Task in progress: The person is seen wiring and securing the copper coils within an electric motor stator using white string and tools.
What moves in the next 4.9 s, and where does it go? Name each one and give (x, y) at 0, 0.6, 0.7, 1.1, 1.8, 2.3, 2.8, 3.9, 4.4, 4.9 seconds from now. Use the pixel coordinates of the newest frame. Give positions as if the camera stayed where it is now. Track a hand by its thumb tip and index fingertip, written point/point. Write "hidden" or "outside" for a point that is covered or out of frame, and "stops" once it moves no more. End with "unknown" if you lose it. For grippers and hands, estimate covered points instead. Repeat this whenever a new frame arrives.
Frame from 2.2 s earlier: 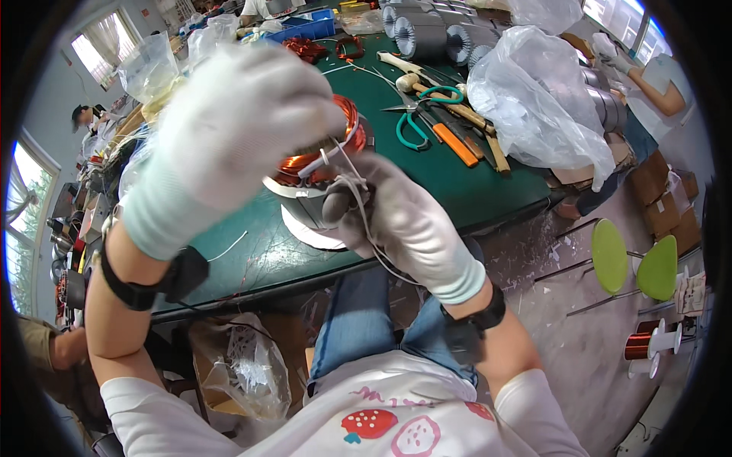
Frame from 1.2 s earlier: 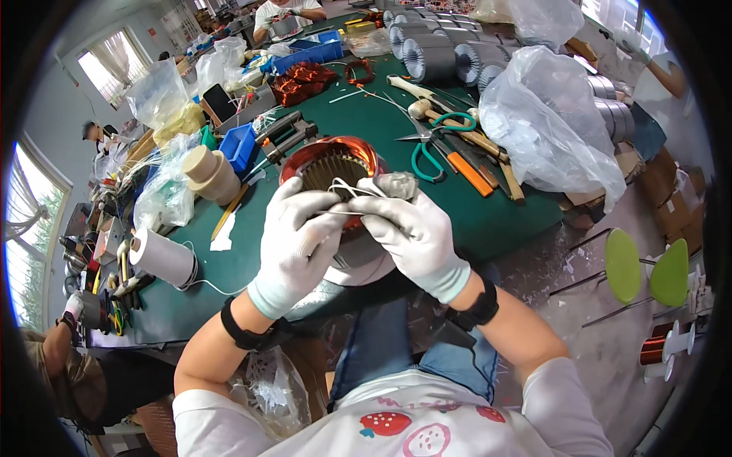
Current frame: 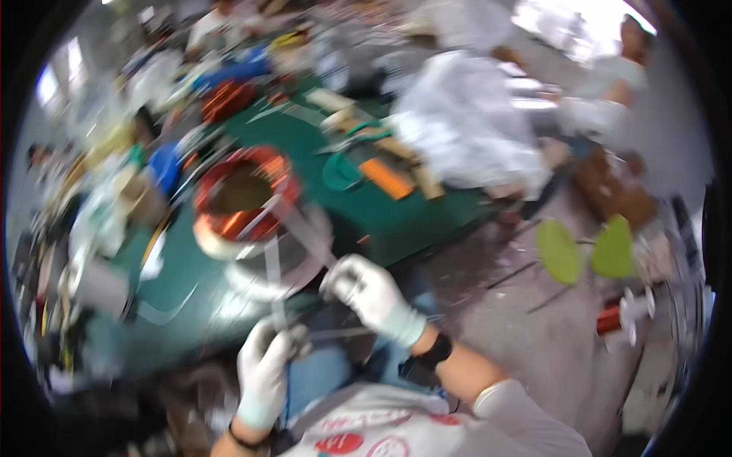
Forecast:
white lacing string: (278, 286) (272, 315) (272, 310) (275, 308) (333, 257) stops
small filled plastic bag: (506, 67) (506, 67) (597, 113) (609, 102) (261, 405) hidden hidden hidden hidden hidden
left hand: (296, 323)/(299, 310) (276, 329)/(282, 323) (275, 325)/(280, 321) (264, 316)/(260, 299) (267, 424)/(232, 391) (224, 347)/(227, 337) (186, 300)/(186, 296) (197, 306)/(198, 305) (197, 313)/(197, 311) (264, 375)/(266, 369)
right hand: (336, 271)/(333, 264) (542, 140)/(586, 130) (548, 117)/(588, 96) (598, 130)/(597, 117) (289, 410)/(252, 373) (197, 348)/(174, 325) (202, 373)/(181, 342) (204, 370)/(181, 349) (197, 375)/(177, 348) (196, 373)/(183, 346)

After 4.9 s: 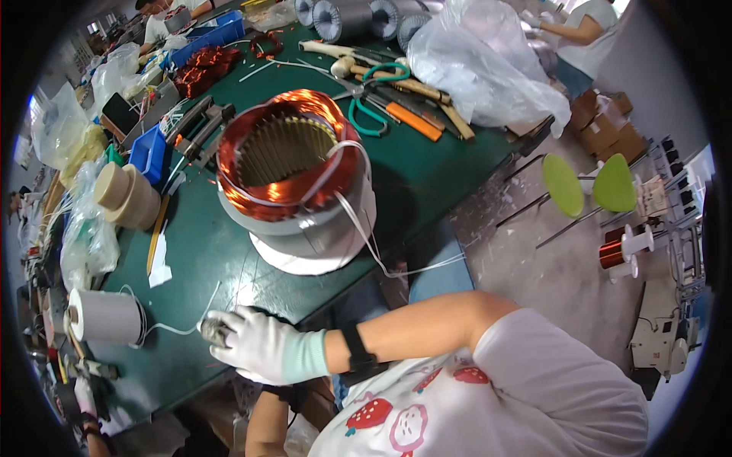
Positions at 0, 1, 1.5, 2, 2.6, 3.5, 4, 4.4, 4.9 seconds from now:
white lacing string: (372, 246) (369, 175) (386, 136) (436, 177) (442, 194) (351, 261) (384, 234) (358, 251) (359, 251)
left hand: (305, 352)/(305, 346) (356, 309)/(352, 286) (379, 310)/(372, 292) (314, 283)/(319, 267) (311, 276)/(322, 261) (374, 351)/(373, 341) (333, 320)/(363, 321) (352, 293)/(349, 279) (400, 331)/(371, 338)
right hand: (245, 377)/(222, 351) (479, 185)/(456, 166) (562, 141)/(559, 134) (627, 238)/(623, 240) (643, 307)/(639, 306) (413, 327)/(374, 311) (416, 279)/(408, 291) (388, 317)/(380, 315) (393, 320)/(401, 309)

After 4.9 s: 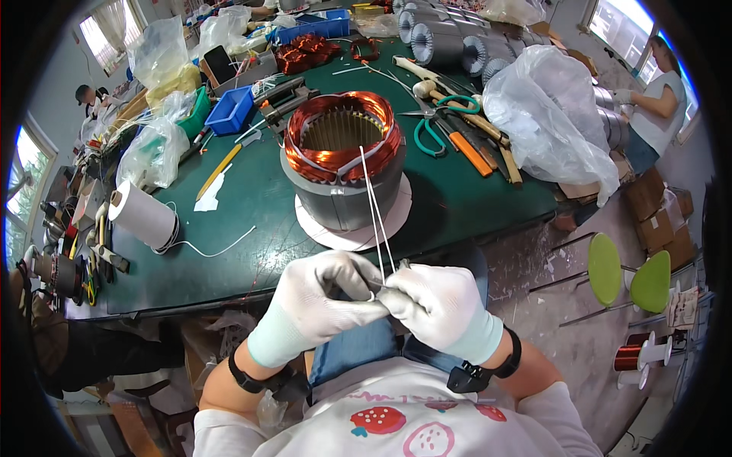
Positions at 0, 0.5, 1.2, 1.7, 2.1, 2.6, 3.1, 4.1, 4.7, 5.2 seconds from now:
white lacing string: (382, 240) (397, 234) (387, 239) (380, 245) (380, 245) (428, 227) (413, 235) (381, 256) (382, 263) (383, 255)
dark utility knife with yellow trim: (494, 150) (494, 150) (494, 150) (494, 150) (494, 150) (494, 150) (494, 150) hidden (487, 142) (481, 179)
left hand: (382, 311)/(355, 304) (368, 293)/(376, 255) (370, 293)/(365, 283) (375, 280)/(378, 270) (387, 296)/(381, 274) (266, 172)/(266, 150) (339, 104)/(342, 100) (336, 102)/(347, 99) stops
right hand: (381, 299)/(393, 294) (427, 263)/(408, 296) (395, 283)/(385, 296) (383, 287)/(378, 293) (384, 283)/(374, 285) (526, 265)/(513, 254) (503, 246)/(490, 230) (483, 156)/(489, 154) (496, 153)/(502, 148) (483, 179)/(471, 163)

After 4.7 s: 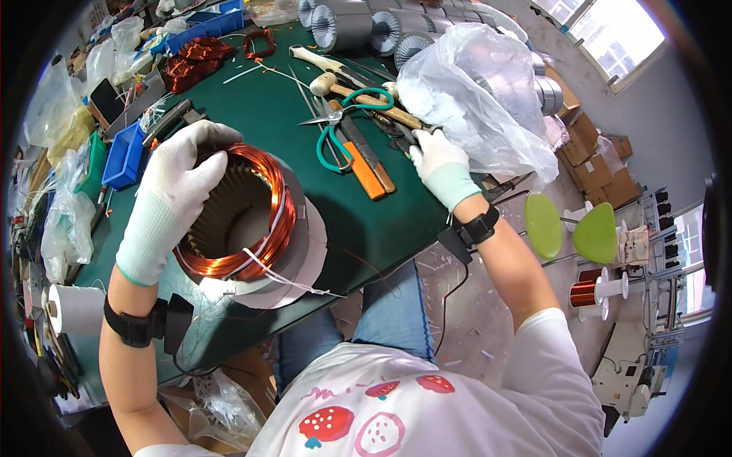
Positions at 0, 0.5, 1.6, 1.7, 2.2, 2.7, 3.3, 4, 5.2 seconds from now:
white lacing string: (311, 289) (309, 291) (318, 303) (326, 309) (322, 299) (320, 332) (302, 324) (265, 328) (266, 308)
stator with copper coils: (242, 217) (240, 217) (248, 227) (257, 232) (243, 226) (253, 252) (252, 224) (266, 207) (273, 207)
long blade with black handle: hidden hidden hidden hidden (356, 49) (390, 225) (431, 71) (267, 34) (261, 134)
dark utility knife with yellow trim: (403, 137) (400, 189) (394, 178) stops
left hand: (218, 158)/(231, 143) (217, 156)/(231, 143) (219, 164)/(233, 148) (229, 166)/(241, 150) (220, 164)/(231, 145) (272, 186)/(260, 142) (201, 169)/(198, 148) (213, 164)/(221, 145) (210, 157)/(223, 135)
right hand: (414, 148)/(420, 140) (402, 189)/(386, 168) (377, 66)/(377, 67) (382, 74)/(385, 73) (387, 66)/(392, 55) (421, 183)/(398, 169) (501, 32)/(419, 34) (182, 100)/(205, 102) (258, 177)/(271, 172)

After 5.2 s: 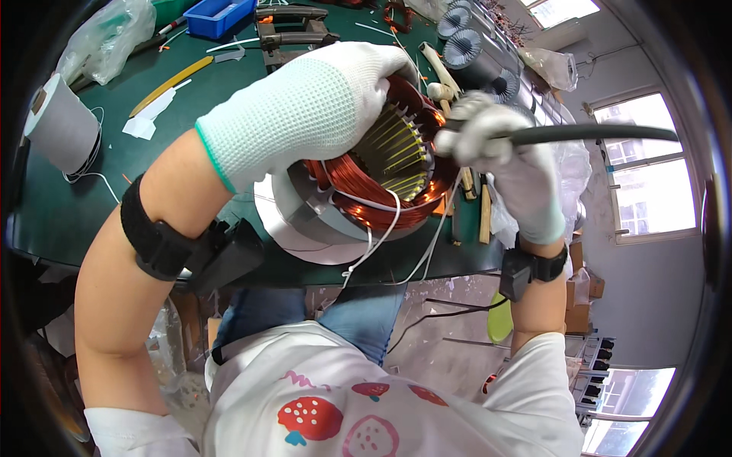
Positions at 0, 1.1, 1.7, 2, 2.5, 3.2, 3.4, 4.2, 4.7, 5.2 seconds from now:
white lacing string: (366, 263) (366, 256) (363, 259) (358, 260) (368, 239) (420, 245) (396, 191) (465, 302) (390, 250) (372, 230)
stator with copper coils: (372, 166) (373, 166) (368, 162) (373, 158) (391, 163) (381, 163) (385, 144) (388, 148) (386, 156) (376, 160)
long blade with black handle: (526, 135) (491, 42) (543, 102) (478, 128) (453, 128) stops
left hand: (382, 81)/(399, 74) (377, 82)/(392, 77) (368, 82)/(388, 73) (358, 81)/(382, 70) (361, 206)/(409, 181) (365, 197)/(398, 193) (364, 200)/(393, 198) (364, 206)/(386, 202) (380, 207)/(414, 192) (347, 201)/(384, 186)
right hand: (497, 156)/(459, 149) (516, 28)/(482, 53) (579, 117)/(547, 108) (493, 150)/(484, 147) (384, 278)/(350, 267) (451, 287)/(452, 270) (406, 221)/(422, 192) (394, 307)/(390, 312) (427, 264)/(385, 269) (385, 278)/(349, 298)

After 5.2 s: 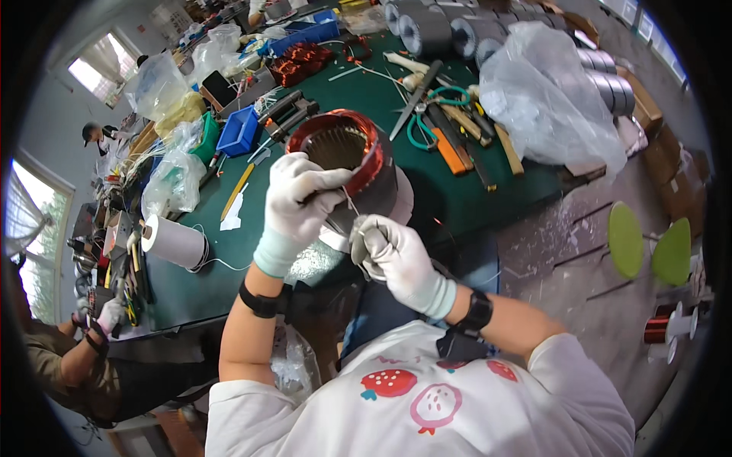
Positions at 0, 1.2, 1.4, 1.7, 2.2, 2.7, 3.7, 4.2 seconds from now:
white lacing string: (352, 206) (438, 232) (406, 235) (389, 224) (357, 205) (357, 199) (444, 216) (388, 216)
stator with copper coils: (343, 166) (350, 169) (350, 169) (350, 169) (350, 169) (345, 169) (358, 176) (349, 174)
left hand: (339, 198)/(345, 177) (401, 264)/(417, 244) (295, 258)/(300, 244) (316, 190)/(321, 162) (326, 154)/(339, 143) (327, 152)/(334, 139) (353, 181)/(361, 170) (322, 122)/(325, 119)
right hand: (368, 230)/(359, 254) (572, 268)/(556, 268) (586, 259)/(579, 249) (438, 267)/(420, 261) (376, 218)/(364, 241) (379, 206)/(371, 232) (583, 303)/(580, 292) (630, 316)/(630, 305)

